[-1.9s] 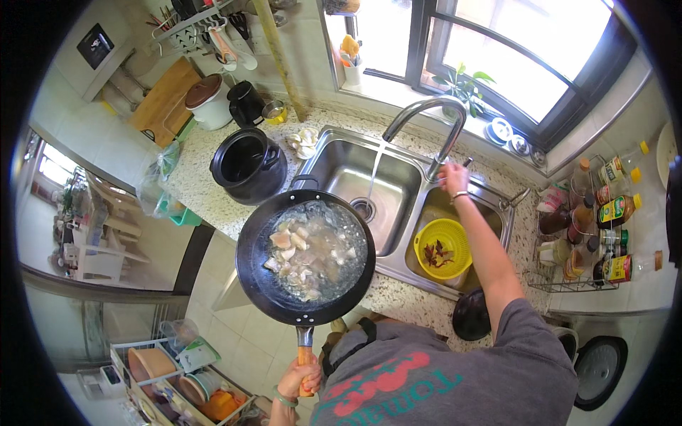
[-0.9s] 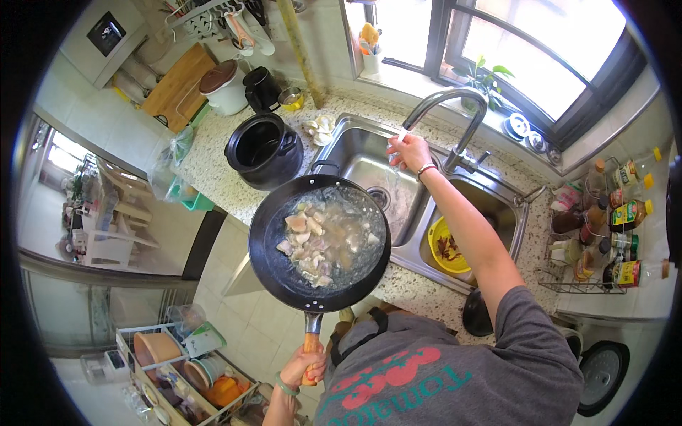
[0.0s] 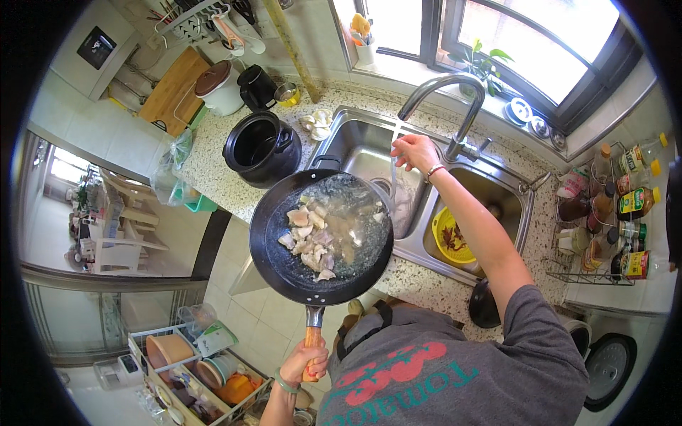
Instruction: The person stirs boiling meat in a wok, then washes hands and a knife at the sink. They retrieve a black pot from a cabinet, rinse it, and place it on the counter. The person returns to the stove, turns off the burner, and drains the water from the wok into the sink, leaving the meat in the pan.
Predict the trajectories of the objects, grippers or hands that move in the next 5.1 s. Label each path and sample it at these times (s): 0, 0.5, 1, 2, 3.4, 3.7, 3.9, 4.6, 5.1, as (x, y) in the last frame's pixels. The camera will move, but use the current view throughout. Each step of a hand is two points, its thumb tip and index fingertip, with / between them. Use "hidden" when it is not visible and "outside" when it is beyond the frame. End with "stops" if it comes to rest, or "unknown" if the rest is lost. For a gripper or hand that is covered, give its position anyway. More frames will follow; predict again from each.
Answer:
left hand: (325, 351)/(321, 346) (325, 351)/(320, 346) (325, 351)/(319, 347) (325, 348)/(320, 345) (326, 345)/(320, 341) (326, 343)/(320, 340) (325, 342)/(319, 339) (324, 337)/(317, 337) (322, 334)/(316, 334)
right hand: (395, 143)/(394, 146) (396, 143)/(393, 147) (394, 138)/(391, 142) (393, 135)/(391, 140) (391, 132)/(388, 137) (391, 134)/(387, 137) (393, 132)/(388, 136) (389, 135)/(389, 137) (387, 160)/(386, 159)

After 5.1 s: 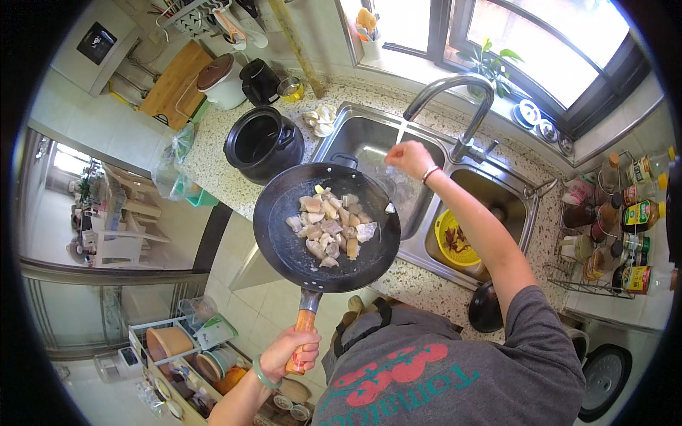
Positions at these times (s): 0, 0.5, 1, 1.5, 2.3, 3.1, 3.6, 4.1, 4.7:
black wok with wooden handle: (326, 228) (327, 228) (327, 227) (330, 224) (327, 220) (325, 213) (329, 207) (322, 213) (323, 216)
small white food piece: (390, 208) (382, 222) (385, 213) stops
left hand: (320, 337)/(314, 336) (319, 338)/(310, 336) (319, 335)/(310, 334) (320, 325)/(307, 330) (314, 316)/(301, 320) (316, 305)/(306, 310) (317, 297)/(302, 304) (310, 305)/(297, 311) (304, 317)/(295, 320)
right hand: (391, 160)/(390, 158) (387, 211)/(389, 211) (400, 149)/(395, 155) (395, 140)/(389, 144) (395, 131)/(389, 133) (390, 127)/(387, 136) (390, 131)/(380, 139) (391, 128)/(382, 137) (402, 123)/(393, 130)

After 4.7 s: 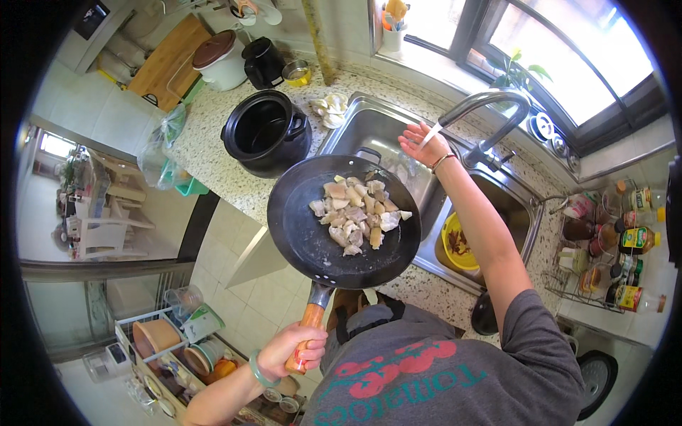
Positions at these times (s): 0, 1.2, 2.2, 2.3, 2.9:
chrome faucet lever: (507, 158) (507, 158) (494, 161) stops
left hand: (324, 333)/(314, 336) (316, 343)/(312, 343) stops
right hand: (418, 122)/(406, 128) (420, 146)/(419, 140) (500, 155)/(498, 158) (501, 155)/(498, 158) (499, 161)/(494, 166)

